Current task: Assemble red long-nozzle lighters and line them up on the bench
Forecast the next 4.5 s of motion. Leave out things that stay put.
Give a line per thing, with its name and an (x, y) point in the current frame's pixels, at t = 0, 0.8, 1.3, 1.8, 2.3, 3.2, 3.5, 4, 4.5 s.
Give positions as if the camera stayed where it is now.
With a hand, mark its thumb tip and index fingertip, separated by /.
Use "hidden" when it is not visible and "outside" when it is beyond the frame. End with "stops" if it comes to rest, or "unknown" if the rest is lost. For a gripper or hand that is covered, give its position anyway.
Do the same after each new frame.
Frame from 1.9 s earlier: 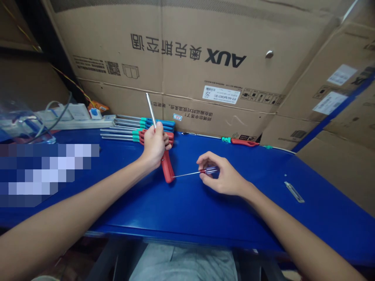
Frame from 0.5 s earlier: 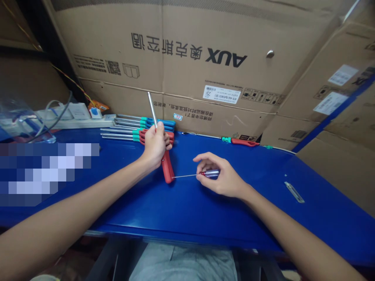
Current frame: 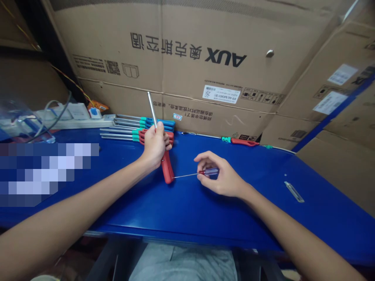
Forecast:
right hand: (199, 177)/(196, 164) (198, 178)/(196, 165) (199, 178)/(197, 166) (198, 177)/(198, 166) (198, 175)/(199, 165) (198, 178)/(199, 171) (198, 176)/(201, 170) (200, 178)/(199, 175) (196, 176)/(199, 175)

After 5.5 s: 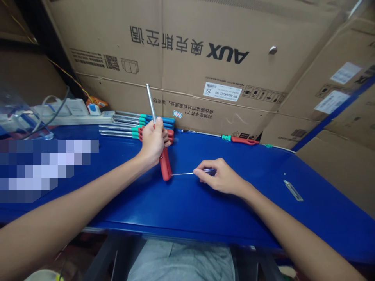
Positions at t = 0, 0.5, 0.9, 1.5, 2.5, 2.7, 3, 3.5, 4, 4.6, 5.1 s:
red long-nozzle lighter: (159, 137) (159, 137) (159, 137) (162, 140) (173, 154) (174, 147) (176, 144) (178, 151) (177, 152) (178, 155) (178, 155)
small purple-handled screwdriver: (199, 173) (200, 174) (198, 172) (226, 142) (234, 144) (234, 142) (233, 135) (230, 136) (229, 137) (232, 143) (236, 140)
green plastic collar: (225, 138) (225, 138) (225, 138) hidden (228, 138) (228, 138) (228, 133) (224, 135) (222, 136) (222, 143) (219, 143)
left hand: (163, 115)/(159, 130) (164, 115)/(159, 129) (164, 115)/(159, 129) (166, 119)/(162, 130) (191, 134)/(179, 143) (191, 134)/(178, 142) (185, 146)/(178, 150) (187, 154)/(180, 157) (187, 154)/(180, 157) (188, 159)/(181, 160) (188, 158)/(181, 160)
right hand: (195, 171)/(197, 179) (197, 178)/(197, 171) (196, 174)/(195, 174) (223, 145)/(223, 146) (229, 143)/(228, 145) (230, 141)/(228, 142) (231, 135)/(229, 135) (228, 137)/(223, 135) (228, 137)/(221, 136) (225, 142)/(227, 146) (222, 142)/(244, 149)

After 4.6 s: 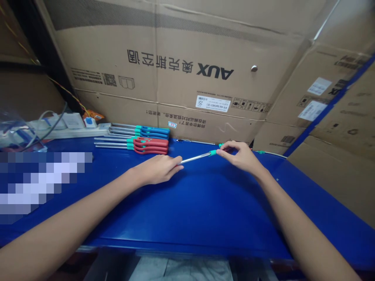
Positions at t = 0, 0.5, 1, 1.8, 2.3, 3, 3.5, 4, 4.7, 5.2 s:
red long-nozzle lighter: (172, 165) (172, 165) (172, 165) (172, 168) (172, 168) (173, 171) (176, 173) (173, 175) stops
small purple-handled screwdriver: (223, 151) (228, 148) (228, 151) (227, 154) (226, 155) (229, 157) (229, 157) (223, 165) (221, 166) (217, 163)
green plastic collar: (213, 152) (211, 152) (211, 155) (213, 161) (212, 160) (212, 163) (214, 165) (208, 169) (207, 168) (202, 171)
left hand: (182, 168)/(176, 170) (182, 168)/(176, 170) (182, 169)/(175, 169) (182, 172)/(175, 174) (183, 172)/(175, 174) (185, 175)/(177, 178) (186, 177)/(179, 178) (184, 179)/(175, 184) stops
right hand: (217, 151)/(220, 154) (215, 151)/(235, 157) (213, 153)/(233, 159) (214, 162)/(226, 160) (212, 161)/(225, 158) (212, 164)/(212, 167) (215, 167)/(217, 172) (209, 170)/(211, 178) (206, 170)/(207, 175) (201, 168)/(209, 178)

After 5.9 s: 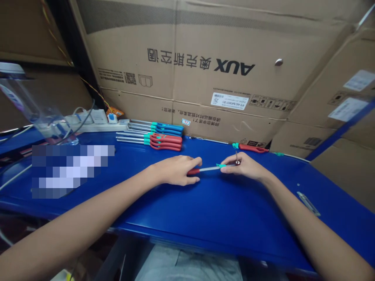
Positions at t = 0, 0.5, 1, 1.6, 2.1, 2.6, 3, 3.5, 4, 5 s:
red long-nozzle lighter: (192, 171) (199, 169) (203, 175) (203, 177) (202, 180) (202, 181) (201, 181) (203, 181) (206, 181) (201, 179)
small purple-handled screwdriver: (237, 162) (232, 169) (219, 177) (220, 183) (218, 187) (218, 184) (213, 192) (216, 183) (223, 174) (214, 184)
green plastic collar: (221, 166) (224, 171) (214, 177) (210, 179) (208, 181) (209, 182) (207, 181) (208, 183) (210, 182) (206, 180)
left hand: (198, 180)/(197, 171) (195, 173)/(192, 170) (197, 176)/(200, 171) (197, 177)/(195, 174) (197, 182)/(195, 178) (199, 182)/(197, 178) (197, 182)/(195, 179) (197, 181)/(198, 179) (202, 183)/(199, 178) (204, 184)/(197, 180)
right hand: (220, 171)/(220, 171) (225, 176)/(224, 175) (212, 184)/(215, 180) (207, 187)/(215, 183) (205, 187)/(220, 187) (204, 188)/(217, 187) (205, 185)/(212, 189) (203, 188)/(214, 189) (210, 187)/(212, 190) (206, 184)/(216, 192)

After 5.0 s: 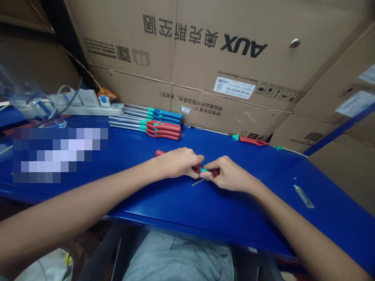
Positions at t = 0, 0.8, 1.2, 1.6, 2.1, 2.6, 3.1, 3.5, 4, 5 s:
red long-nozzle lighter: (199, 169) (188, 134) (194, 131) (193, 132) (197, 128) (195, 130) (181, 114) (153, 107) (153, 113) (149, 119)
small purple-handled screwdriver: (212, 174) (233, 149) (230, 150) hidden hidden hidden (223, 153) stops
green plastic collar: (204, 170) (193, 130) (197, 125) (189, 123) (191, 122) (189, 125) (175, 110) (147, 104) hidden hidden
left hand: (202, 175)/(194, 170) (197, 136)/(188, 136) (202, 130)/(198, 133) (203, 129)/(193, 136) (203, 141)/(195, 138) (201, 145)/(199, 142) (189, 130)/(186, 130) (160, 112)/(159, 114) (159, 117)/(158, 120) (157, 121)/(158, 124)
right hand: (203, 175)/(213, 182) (227, 153)/(228, 152) (226, 153)/(225, 151) (204, 164)/(204, 152) (216, 146)/(212, 143) (216, 145)/(210, 143) (225, 137)/(218, 138) (214, 149)/(211, 148) (213, 150)/(210, 150) (211, 154)/(209, 155)

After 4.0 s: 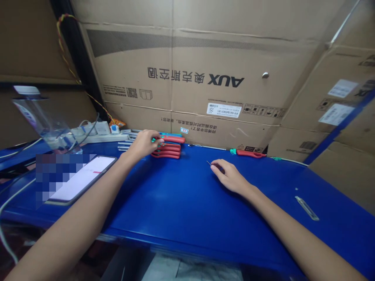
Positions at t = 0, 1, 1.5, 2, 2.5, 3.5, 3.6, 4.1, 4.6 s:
right hand: (212, 166)/(209, 166) (210, 170)/(209, 171) stops

